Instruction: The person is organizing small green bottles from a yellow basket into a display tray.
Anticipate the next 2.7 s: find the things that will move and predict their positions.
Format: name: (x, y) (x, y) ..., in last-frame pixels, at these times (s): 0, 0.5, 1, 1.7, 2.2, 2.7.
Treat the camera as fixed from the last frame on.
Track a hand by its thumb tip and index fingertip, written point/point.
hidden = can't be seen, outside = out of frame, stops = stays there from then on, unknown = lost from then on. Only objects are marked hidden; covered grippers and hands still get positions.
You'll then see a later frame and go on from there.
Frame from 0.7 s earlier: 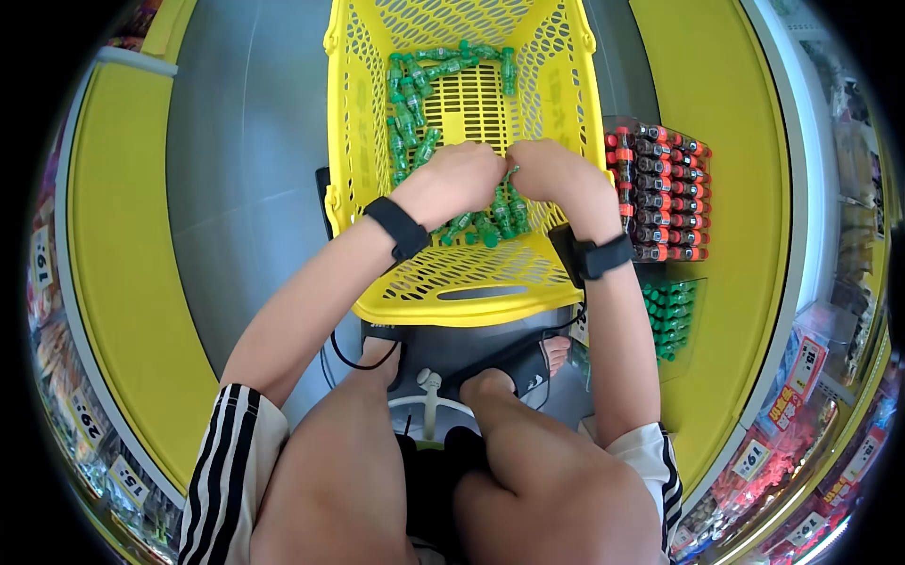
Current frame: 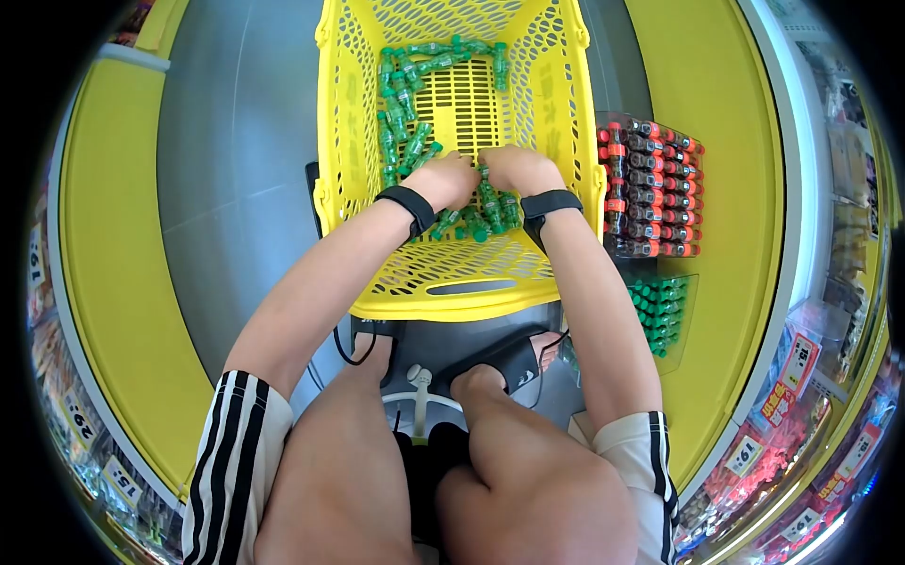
small green bottle: hidden hidden (471, 156) (487, 164) (517, 192) (562, 228)
left hand: (445, 188)/(475, 180) (450, 186)/(465, 184) (436, 177)/(444, 169) (456, 182)/(454, 182) (469, 218)/(480, 210) (506, 231)/(533, 222)
right hand: (497, 171)/(494, 171) (485, 182)/(488, 184) (501, 182)/(479, 170) (504, 181)/(501, 186) (545, 217)/(541, 215) (585, 252)/(582, 246)

